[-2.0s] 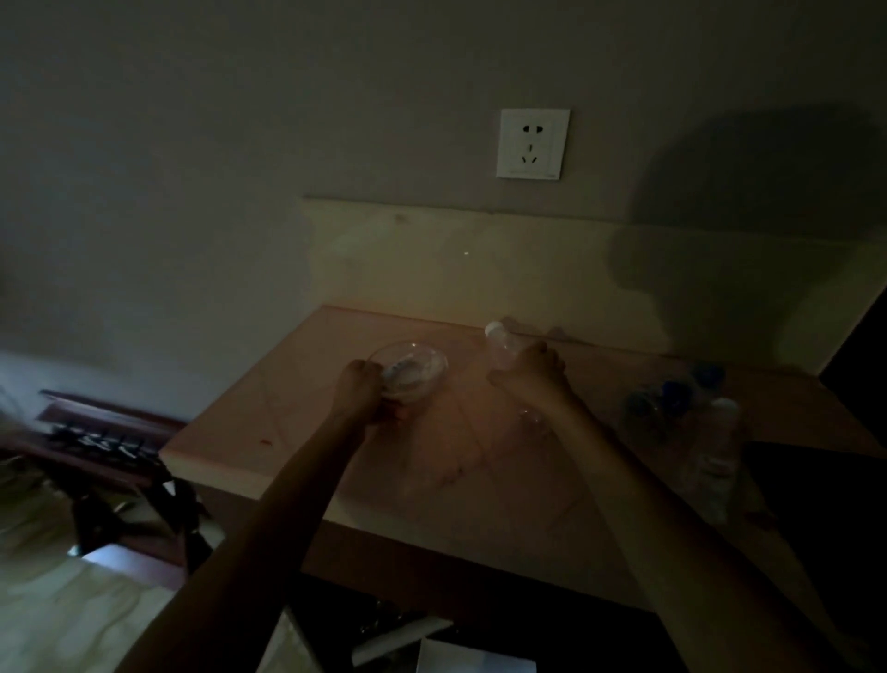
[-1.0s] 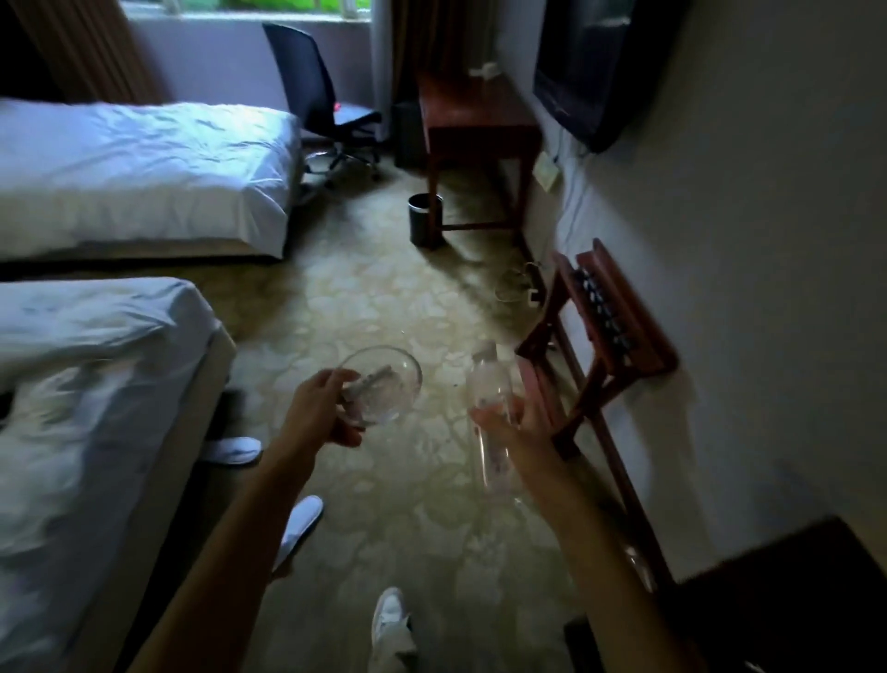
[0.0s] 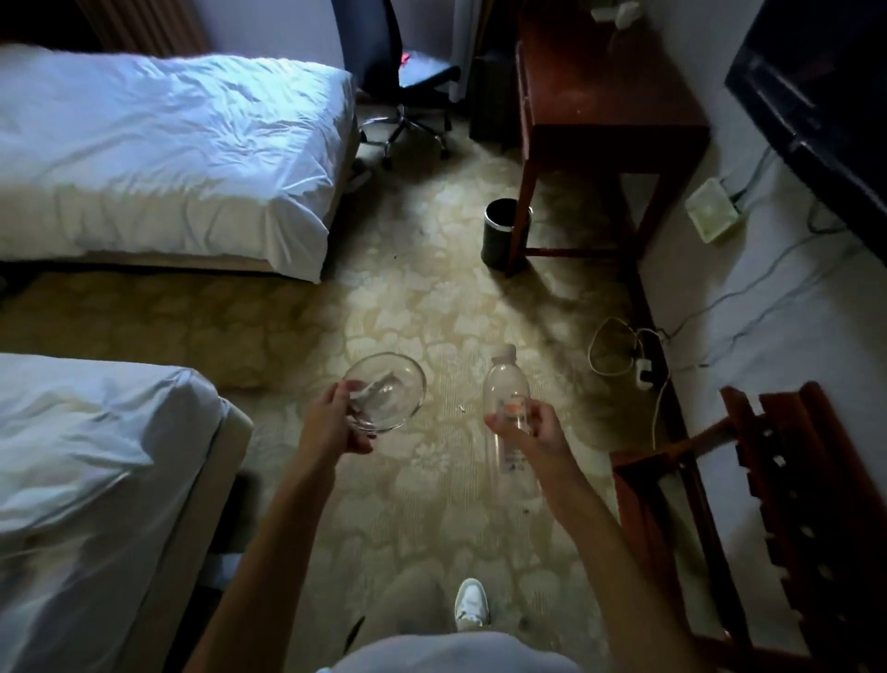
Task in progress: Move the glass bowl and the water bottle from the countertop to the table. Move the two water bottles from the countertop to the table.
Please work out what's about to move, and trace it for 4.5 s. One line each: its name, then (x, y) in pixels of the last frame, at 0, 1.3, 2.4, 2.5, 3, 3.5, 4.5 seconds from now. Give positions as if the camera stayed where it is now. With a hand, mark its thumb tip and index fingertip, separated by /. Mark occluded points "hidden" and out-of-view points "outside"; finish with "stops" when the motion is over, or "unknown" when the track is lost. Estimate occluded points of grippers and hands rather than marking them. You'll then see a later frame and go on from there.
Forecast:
clear glass bowl: (383, 391) (478, 67) (564, 76) (564, 77) (564, 73) (565, 72) hidden
clear bottle with white cap: (509, 420) (521, 72) (576, 68) (573, 72) (571, 86) (571, 86) hidden
left hand: (347, 391)/(366, 390) (465, 64)/(470, 72) (563, 75)/(565, 81) (563, 76)/(564, 82) (570, 68)/(567, 83) (547, 76)/(544, 82) (485, 194)/(483, 198)
right hand: (487, 419)/(509, 400) (513, 69)/(526, 77) (565, 71)/(584, 70) (562, 75)/(581, 74) (560, 82)/(579, 95) (553, 93)/(561, 102) (400, 197)/(396, 197)

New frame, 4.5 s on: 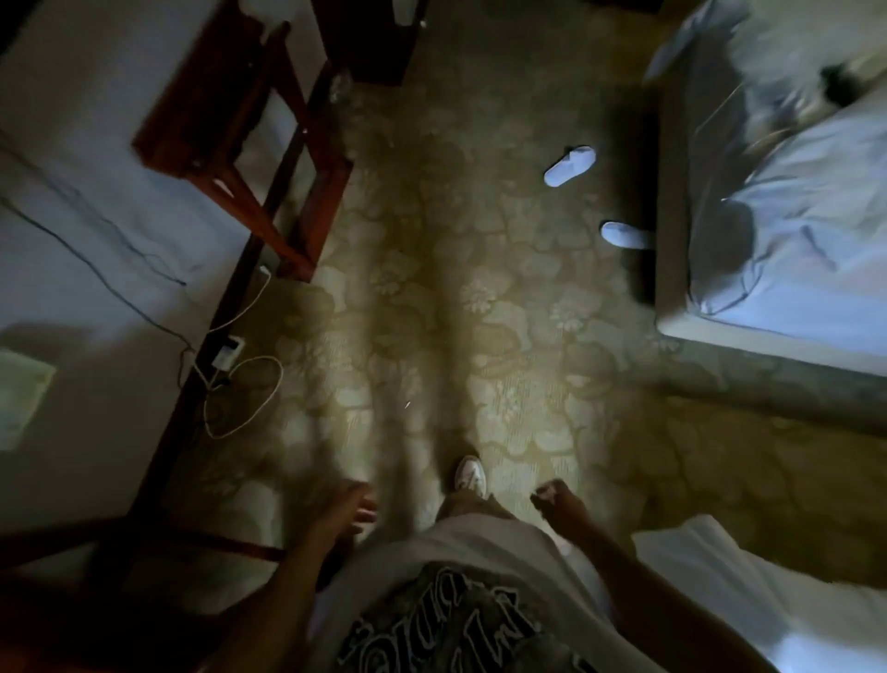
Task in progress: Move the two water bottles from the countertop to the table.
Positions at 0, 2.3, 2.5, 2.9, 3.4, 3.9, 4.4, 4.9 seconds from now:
left hand: (368, 489)/(371, 498) outside outside outside outside outside outside outside
right hand: (531, 494)/(539, 494) outside outside outside outside outside outside outside

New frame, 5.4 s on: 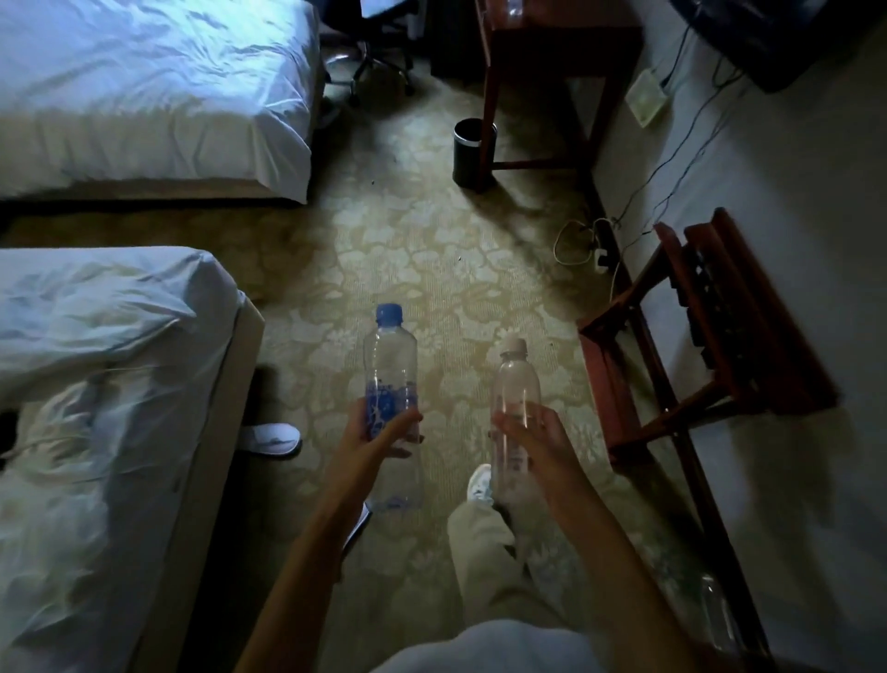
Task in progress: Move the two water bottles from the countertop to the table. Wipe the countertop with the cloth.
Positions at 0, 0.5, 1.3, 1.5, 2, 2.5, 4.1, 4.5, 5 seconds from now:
bottle with blue cap and blue label: (392, 407) (374, 208) (387, 76) (401, 47) (456, 21) (507, 19) (522, 38) (522, 38) hidden
clear bottle with white cap: (516, 420) (455, 178) (432, 36) (442, 0) outside outside (510, 2) (510, 2) hidden
left hand: (414, 415)/(404, 399) (392, 162)/(381, 174) (393, 17)/(391, 27) outside outside outside (442, 51)/(440, 41) (435, 75)/(438, 84) (442, 120)/(442, 124)
right hand: (492, 416)/(505, 406) (438, 155)/(448, 174) (419, 12)/(433, 36) outside/(444, 2) outside outside (407, 78)/(404, 85) (363, 100)/(362, 104) (360, 139)/(361, 146)

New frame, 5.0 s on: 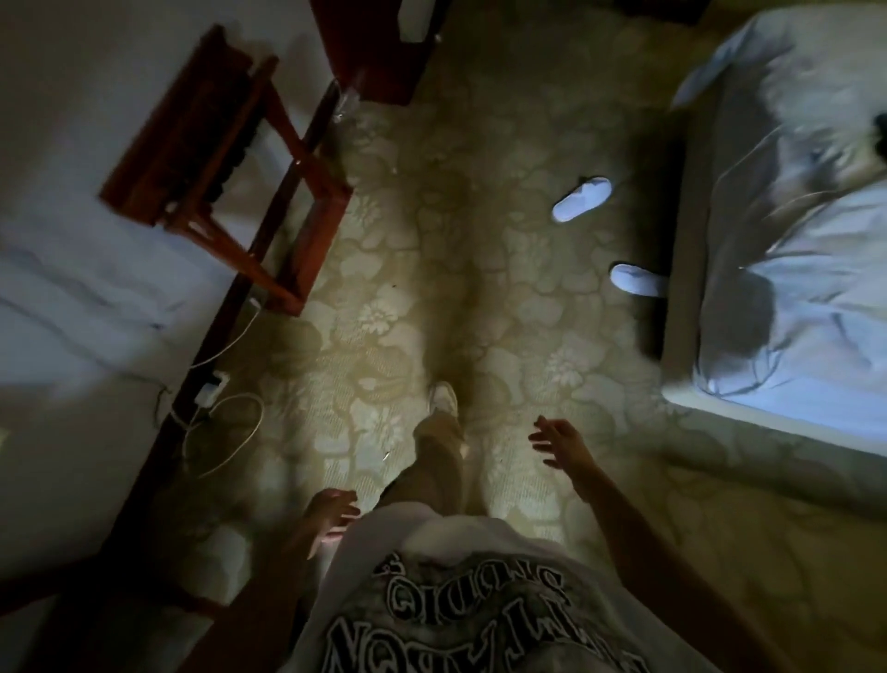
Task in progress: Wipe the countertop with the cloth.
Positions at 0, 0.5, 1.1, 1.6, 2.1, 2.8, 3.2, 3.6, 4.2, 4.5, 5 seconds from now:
left hand: (359, 497)/(358, 509) (448, 190)/(446, 201) (459, 84)/(462, 91) outside outside outside outside outside outside outside outside
right hand: (538, 421)/(535, 432) (593, 325)/(588, 333) (593, 22)/(588, 24) outside outside outside outside outside outside outside outside

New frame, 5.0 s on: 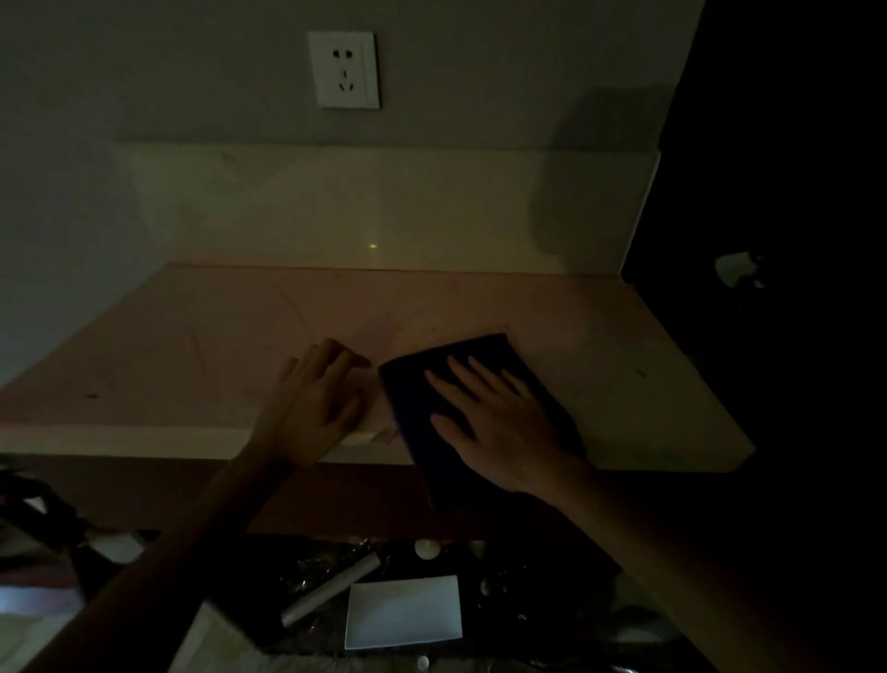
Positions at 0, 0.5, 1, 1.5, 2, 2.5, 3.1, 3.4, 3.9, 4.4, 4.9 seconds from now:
dark blue cloth: (474, 413) (432, 300) (384, 409) (361, 298) (288, 402) (292, 295) (187, 391) (222, 304) (121, 383) (135, 326) (95, 350)
left hand: (360, 393)/(363, 372) (302, 394)/(317, 377) (281, 391)/(291, 368) (240, 383)/(260, 372) (191, 390)/(204, 372) (143, 390)/(167, 366) (80, 380)/(106, 360) (75, 372)/(109, 355) (37, 355)/(49, 357) (28, 372)/(51, 359) (4, 359)/(11, 351)
right hand: (439, 411)/(431, 368) (401, 289)/(408, 272) (353, 405)/(353, 364) (329, 289)/(336, 271) (258, 404)/(267, 363) (262, 286)/(277, 269) (166, 385)/(179, 347) (190, 296)/(207, 278) (85, 377)/(104, 340) (106, 314)/(126, 295) (60, 347)/(68, 320)

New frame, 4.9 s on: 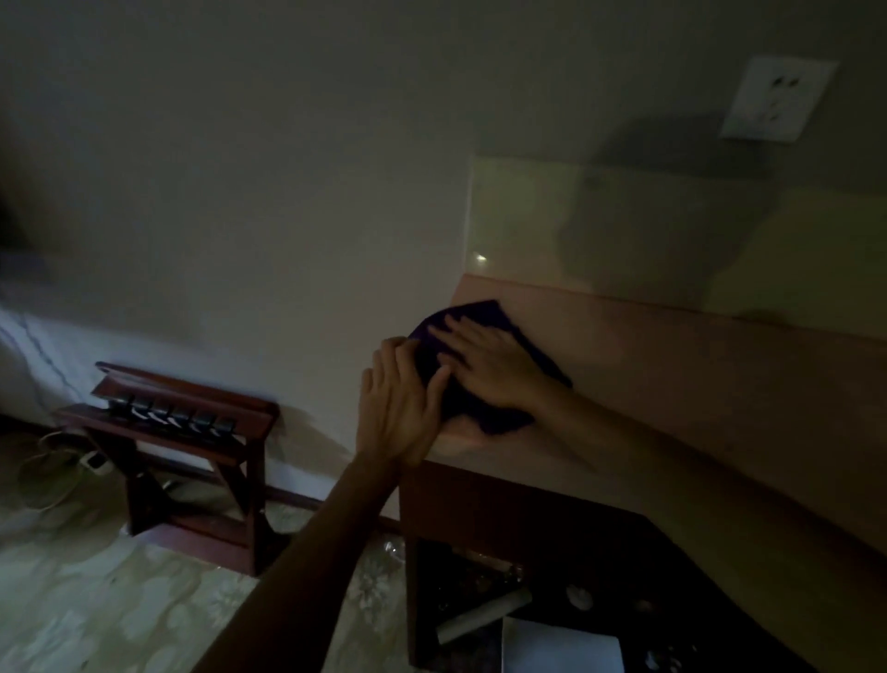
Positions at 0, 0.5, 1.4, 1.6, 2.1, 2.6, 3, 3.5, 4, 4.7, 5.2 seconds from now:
dark blue cloth: (481, 364) (487, 344) (646, 331) (765, 351) outside outside (756, 363) (486, 313) (654, 338) outside outside
left hand: (443, 366)/(422, 355) (499, 362)/(477, 360) (732, 430)/(707, 410) (789, 455)/(766, 425) (807, 453)/(763, 427) (785, 464)/(760, 422) (677, 426)/(675, 393) (652, 419)/(668, 384) (673, 416)/(673, 389) (703, 442)/(651, 404) (562, 410)/(541, 388)
right hand: (442, 354)/(432, 326) (460, 336)/(447, 313) (620, 327)/(610, 297) (740, 345)/(724, 314) outside outside (722, 356)/(704, 323) (469, 325)/(445, 298) (634, 343)/(607, 312) outside outside/(814, 377)

